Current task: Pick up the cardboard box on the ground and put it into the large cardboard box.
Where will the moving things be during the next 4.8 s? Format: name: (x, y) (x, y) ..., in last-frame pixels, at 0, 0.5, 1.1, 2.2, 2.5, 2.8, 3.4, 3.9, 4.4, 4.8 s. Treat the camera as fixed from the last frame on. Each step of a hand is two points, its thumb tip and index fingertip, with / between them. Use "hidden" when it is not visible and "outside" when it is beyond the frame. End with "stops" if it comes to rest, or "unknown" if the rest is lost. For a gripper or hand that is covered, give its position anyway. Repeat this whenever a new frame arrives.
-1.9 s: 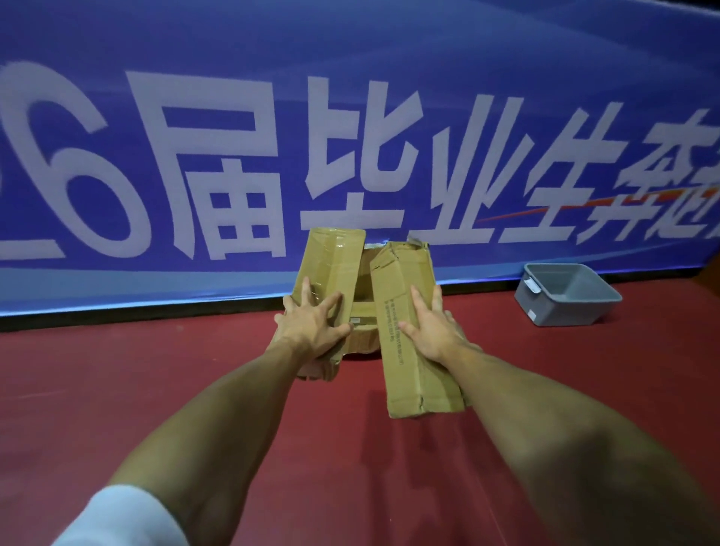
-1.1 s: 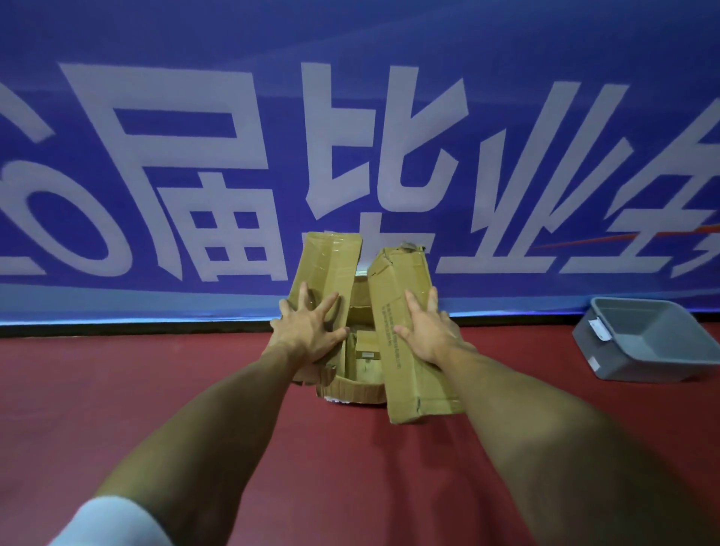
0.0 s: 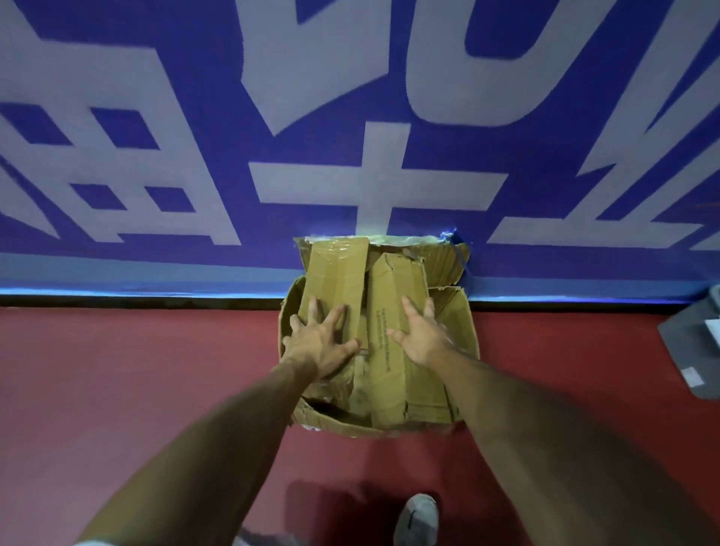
long cardboard box with clear tape: (333, 315) (338, 343) (321, 349) (381, 366) (386, 369) (392, 374) (394, 393) (394, 393) (394, 393) hidden
long cardboard box with printed text: (405, 340) (383, 384) (381, 385) (415, 406) (415, 406) (415, 406) hidden hidden hidden hidden
left hand: (360, 340)/(342, 302) (347, 376)/(340, 341) (340, 361)/(324, 333) (366, 388)/(387, 346) (369, 388)/(395, 345) (377, 385)/(373, 339) (379, 384)/(370, 350) (426, 320)/(413, 278) (713, 270)/(687, 161) unknown
right hand: (390, 327)/(407, 293) (383, 350)/(396, 323) (388, 376)/(371, 335) (405, 376)/(390, 326) (406, 381)/(394, 334) (407, 391)/(398, 344) (407, 390)/(406, 354) (469, 321)/(476, 284) outside unknown

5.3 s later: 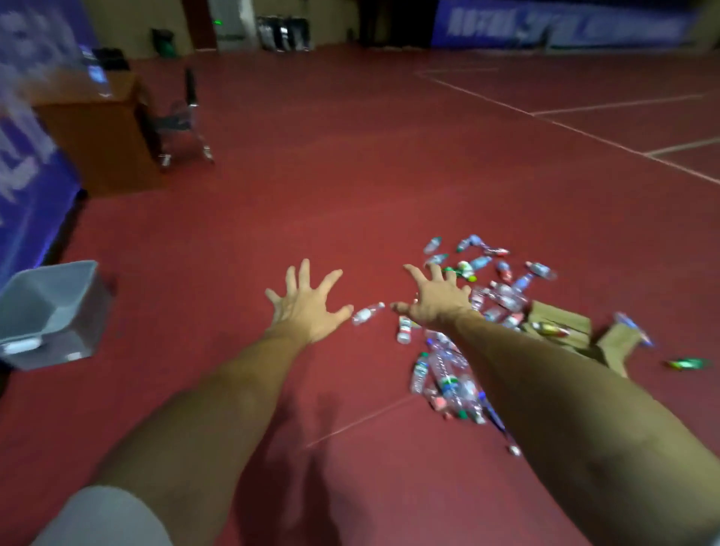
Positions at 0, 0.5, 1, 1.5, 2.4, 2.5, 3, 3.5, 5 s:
cardboard box with large white shipping label: hidden hidden (651, 471) (651, 471) (651, 471) (651, 471) (651, 471) (652, 464) (662, 447)
left hand: (352, 304)/(337, 269) (534, 298)/(529, 267) (659, 302)/(659, 279) outside outside outside (679, 454)/(668, 429) (659, 458)/(658, 430) (647, 420)/(633, 398)
right hand: (389, 303)/(405, 263) (570, 310)/(597, 285) (693, 326)/outside outside outside outside (686, 436)/(690, 421) (676, 445)/(676, 440) (670, 434)/(697, 433)

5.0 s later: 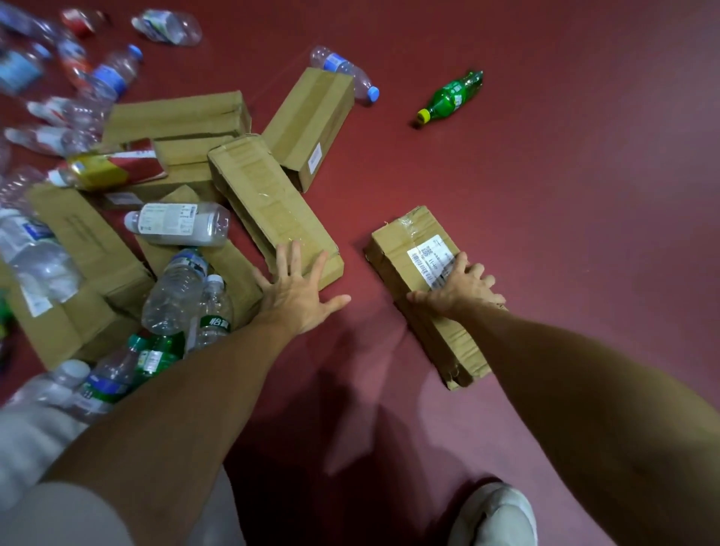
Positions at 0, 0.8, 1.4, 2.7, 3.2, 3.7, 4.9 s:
cardboard box with large white shipping label: (433, 295) (427, 287) (399, 271) (421, 282) (419, 284) (420, 284) hidden
taped cardboard box with loose end flaps: (273, 212) (277, 216) (280, 220) (328, 262) (331, 263) (326, 262) hidden
left hand: (349, 294)/(321, 248) (318, 277)/(311, 236) (314, 261)/(287, 218) (322, 292)/(307, 228) (368, 282)/(326, 230) (360, 280)/(328, 229) unknown
right hand: (405, 296)/(463, 254) (393, 280)/(456, 244) (362, 264)/(419, 225) (386, 279)/(423, 243) (386, 293)/(420, 245) (391, 291)/(414, 250) unknown

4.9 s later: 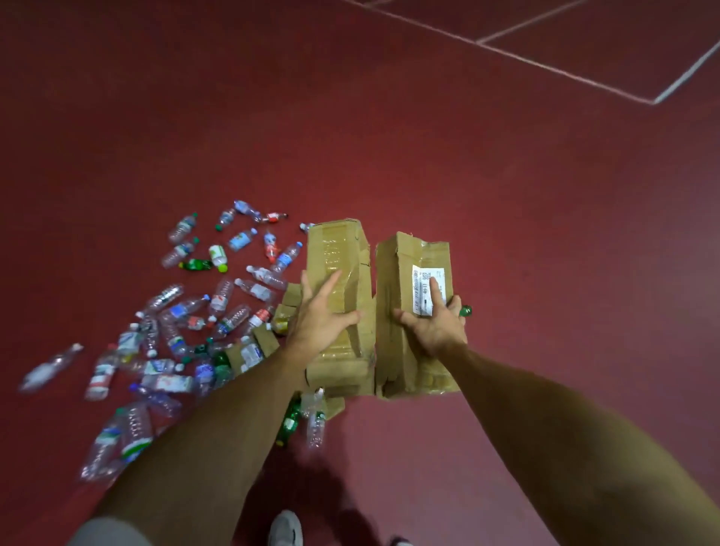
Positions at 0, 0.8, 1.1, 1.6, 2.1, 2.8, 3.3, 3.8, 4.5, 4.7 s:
cardboard box with large white shipping label: (417, 315) outside hidden hidden hidden hidden hidden hidden outside outside
taped cardboard box with loose end flaps: (339, 304) hidden hidden hidden hidden hidden hidden hidden hidden outside
left hand: (366, 313)/(340, 267) outside unknown
right hand: (395, 310)/(433, 276) outside unknown

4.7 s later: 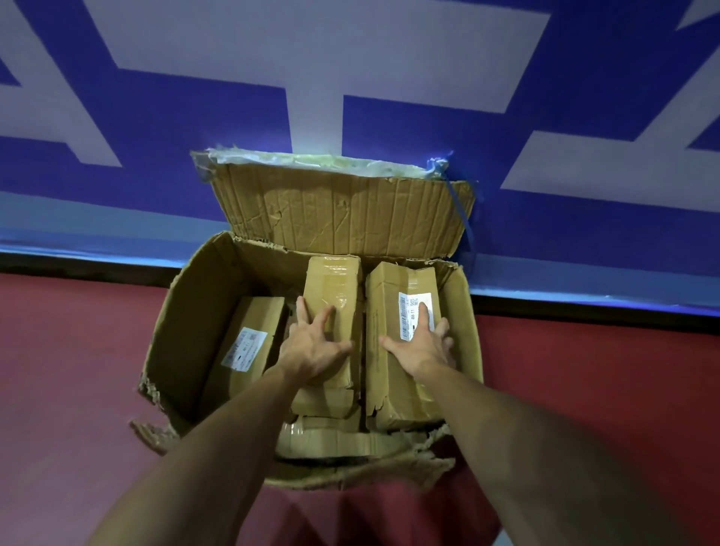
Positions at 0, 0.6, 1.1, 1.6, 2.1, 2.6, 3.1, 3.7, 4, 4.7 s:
cardboard box with large white shipping label: (405, 344) (402, 359) (407, 354) (429, 332) (429, 332) (429, 332) (429, 332) hidden hidden hidden
taped cardboard box with loose end flaps: (330, 335) (337, 369) (350, 356) (318, 321) (318, 321) (318, 321) (318, 321) hidden hidden hidden
left hand: (353, 342)/(332, 303) (355, 396)/(326, 340) (366, 366)/(341, 324) (364, 204)/(329, 166) unknown
right hand: (380, 337)/(425, 302) (376, 366)/(410, 331) (395, 346)/(415, 319) (464, 204)/(478, 163) unknown

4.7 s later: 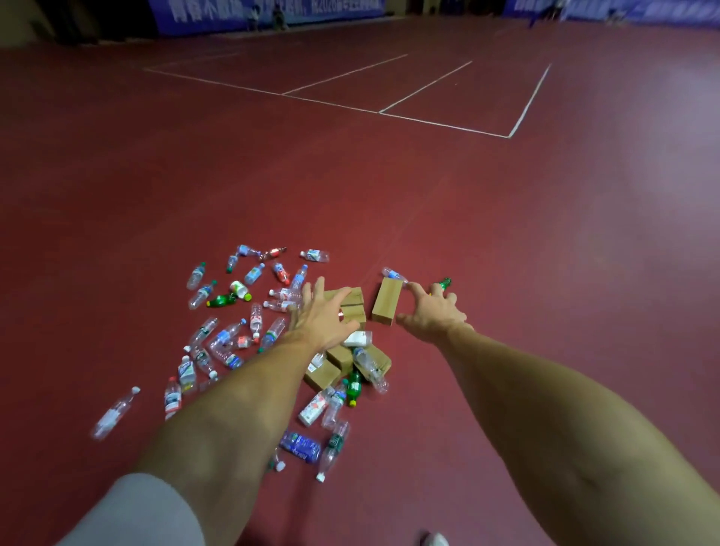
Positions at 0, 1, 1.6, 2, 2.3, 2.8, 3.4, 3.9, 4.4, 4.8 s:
cardboard box with small barcode sticker: (387, 299) (387, 299) (387, 299) (387, 299) (387, 299) (387, 299) (387, 300) (384, 292) (387, 287) (383, 278)
left hand: (355, 320)/(348, 287) (385, 159)/(374, 146) (363, 157)/(347, 150) (348, 183)/(330, 177) (347, 231)/(332, 228) (360, 294)/(349, 290) (377, 295)/(364, 292) (372, 294)/(359, 293) (366, 288)/(354, 291) (364, 285)/(351, 288)
right hand: (393, 314)/(406, 282) (406, 171)/(404, 153) (372, 155)/(360, 144) (360, 183)/(342, 172) (356, 230)/(341, 221) (368, 291)/(354, 280) (397, 299)/(375, 288) (393, 297)/(374, 284) (393, 294)/(375, 283) (383, 282)/(376, 270)

